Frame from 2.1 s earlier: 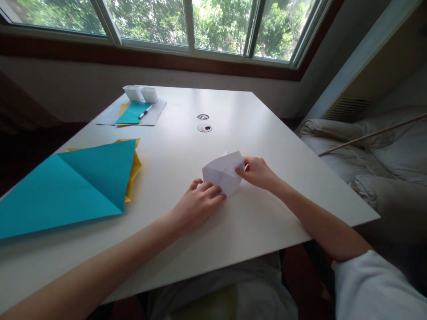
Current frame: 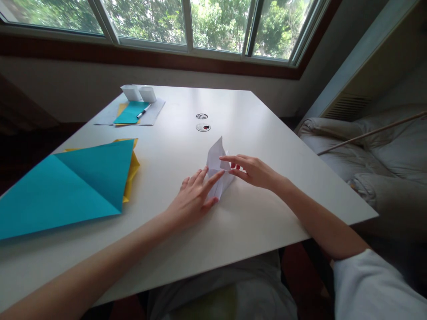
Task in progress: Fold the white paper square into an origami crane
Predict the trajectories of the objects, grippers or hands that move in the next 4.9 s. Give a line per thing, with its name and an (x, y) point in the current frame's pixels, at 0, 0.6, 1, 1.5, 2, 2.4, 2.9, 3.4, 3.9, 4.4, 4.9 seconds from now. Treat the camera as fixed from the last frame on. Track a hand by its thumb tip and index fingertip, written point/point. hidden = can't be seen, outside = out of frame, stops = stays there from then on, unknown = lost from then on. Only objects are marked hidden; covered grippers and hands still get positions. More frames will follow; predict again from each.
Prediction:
white origami paper: (218, 170) (222, 171) (222, 171) (221, 170) (221, 171) (221, 175) (227, 181) (233, 185) (234, 187) (236, 189) (237, 193)
left hand: (214, 196)/(221, 173) (214, 196)/(227, 179) (215, 196)/(225, 177) (219, 197)/(223, 181) (204, 176)/(202, 166) (207, 184)/(207, 176) (215, 199)/(219, 193) (216, 202)/(225, 195) stops
right hand: (232, 172)/(221, 159) (232, 157)/(231, 158) (233, 158)/(229, 157) (232, 167)/(234, 156) (233, 167)/(233, 159) (232, 166)/(231, 166) (231, 170)/(233, 172) (233, 171)/(234, 172) (236, 172)/(229, 169) (238, 172)/(230, 169) (236, 174)/(231, 173)

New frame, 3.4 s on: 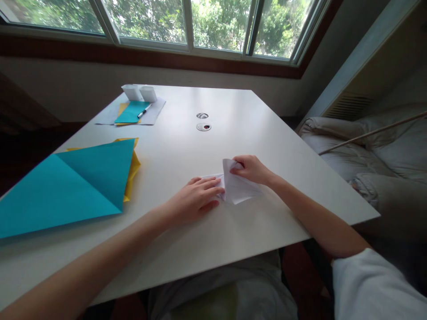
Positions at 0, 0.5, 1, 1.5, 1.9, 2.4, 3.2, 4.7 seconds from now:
white origami paper: (234, 184) (234, 187) (236, 189) (237, 192) (236, 192) (235, 191) (230, 189) (223, 193)
left hand: (216, 201)/(226, 194) (216, 201)/(228, 192) (217, 201)/(228, 192) (217, 203)/(227, 194) (217, 203)/(228, 194) (215, 204)/(226, 196) (216, 204)/(223, 199) (206, 201)/(210, 183)
right hand: (233, 171)/(234, 171) (236, 171)/(229, 168) (238, 171)/(230, 168) (236, 173)/(231, 173) (233, 176)/(228, 175) (232, 175)/(233, 178) (232, 183)/(222, 178) (230, 187)/(220, 187)

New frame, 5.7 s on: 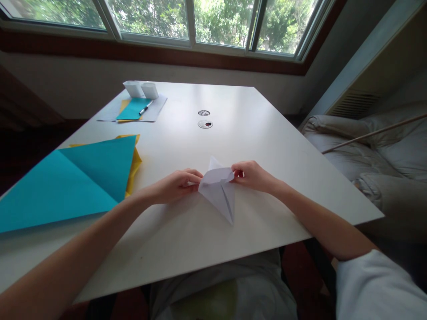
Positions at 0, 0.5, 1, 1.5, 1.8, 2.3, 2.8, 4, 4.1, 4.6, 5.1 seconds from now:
white origami paper: (218, 187) (219, 185) (222, 185) (223, 183) (225, 185) (229, 186) (225, 184) (222, 180) (221, 182) (221, 192) (218, 193)
left hand: (202, 188)/(208, 191) (206, 183)/(205, 185) (209, 183)/(206, 187) (205, 182)/(208, 181) (214, 192)/(215, 193) (210, 199)/(218, 199) (213, 187)/(211, 188) (210, 175)/(211, 176) (208, 169)/(211, 169) (215, 175)/(218, 170) (211, 165)/(217, 167)
right hand: (232, 179)/(231, 180) (231, 181)/(231, 180) (231, 180)/(237, 181) (232, 176)/(237, 178) (234, 176)/(231, 177) (238, 174)/(231, 176) (234, 178)/(237, 179) (230, 169)/(229, 174) (229, 171)/(229, 175) (225, 174)/(228, 180) (223, 172)/(223, 179)

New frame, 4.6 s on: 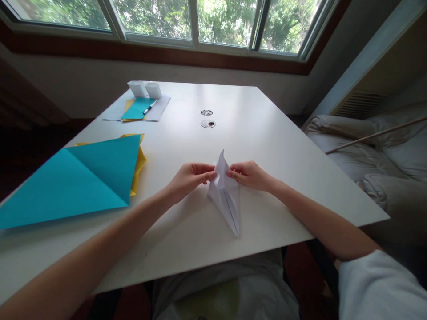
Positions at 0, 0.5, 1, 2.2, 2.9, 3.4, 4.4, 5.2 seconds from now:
white origami paper: (224, 191) (221, 192) (220, 195) (231, 179) (223, 174) (235, 184) (230, 195) (232, 195)
left hand: (219, 174)/(221, 169) (214, 164)/(221, 166) (218, 168)/(218, 170) (218, 172)/(214, 165) (215, 168)/(214, 162) (218, 165)/(217, 156) (222, 167)/(222, 164) (225, 171)/(223, 167)
right hand: (228, 173)/(231, 180) (226, 171)/(226, 178) (223, 176)/(228, 182) (232, 159)/(224, 160) (222, 173)/(223, 165) (225, 164)/(223, 163) stops

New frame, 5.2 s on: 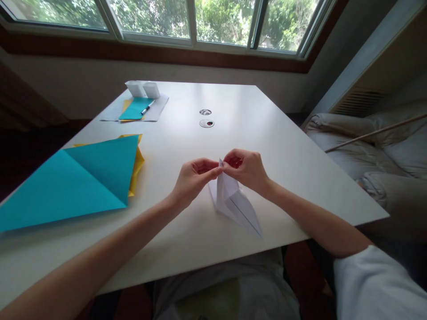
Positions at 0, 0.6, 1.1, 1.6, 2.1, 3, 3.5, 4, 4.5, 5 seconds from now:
white origami paper: (231, 196) (229, 198) (231, 201) (229, 175) (234, 175) (223, 176) stops
left hand: (224, 171)/(222, 167) (220, 168)/(221, 165) (219, 165)/(221, 166) (205, 156)/(202, 157) (219, 191)/(226, 185) (220, 201)/(222, 200) (214, 187)/(219, 181) (219, 187)/(226, 182) (218, 185)/(222, 187) (213, 180)/(218, 183)
right hand: (222, 163)/(224, 165) (220, 167)/(220, 163) (221, 165)/(222, 165) (227, 177)/(223, 159) (234, 167)/(227, 158) (229, 170)/(226, 167) (234, 183)/(229, 172) (235, 188)/(227, 181) (232, 188)/(227, 187) (230, 181)/(229, 182)

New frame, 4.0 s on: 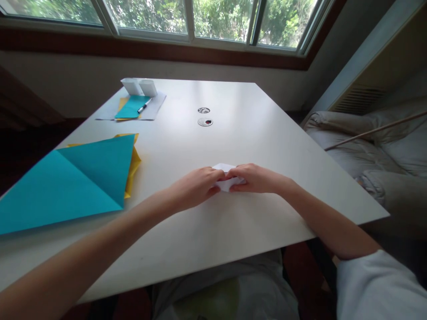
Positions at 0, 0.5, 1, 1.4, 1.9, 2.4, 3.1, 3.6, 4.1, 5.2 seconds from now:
white origami paper: (225, 177) (224, 177) (223, 177) (222, 176) (217, 176) stops
left hand: (217, 188)/(225, 183) (216, 186)/(220, 188) (211, 181)/(217, 184) (208, 181)/(213, 183) (194, 183)/(198, 183) (195, 180)/(198, 185) (197, 180)/(196, 184) (198, 180)/(195, 184) (206, 194)/(211, 186) (210, 203)/(212, 189)
right hand: (234, 188)/(226, 182) (231, 189)/(226, 188) (229, 181)/(227, 183) (229, 181)/(227, 184) (228, 181)/(219, 182) (222, 180)/(223, 182) stops

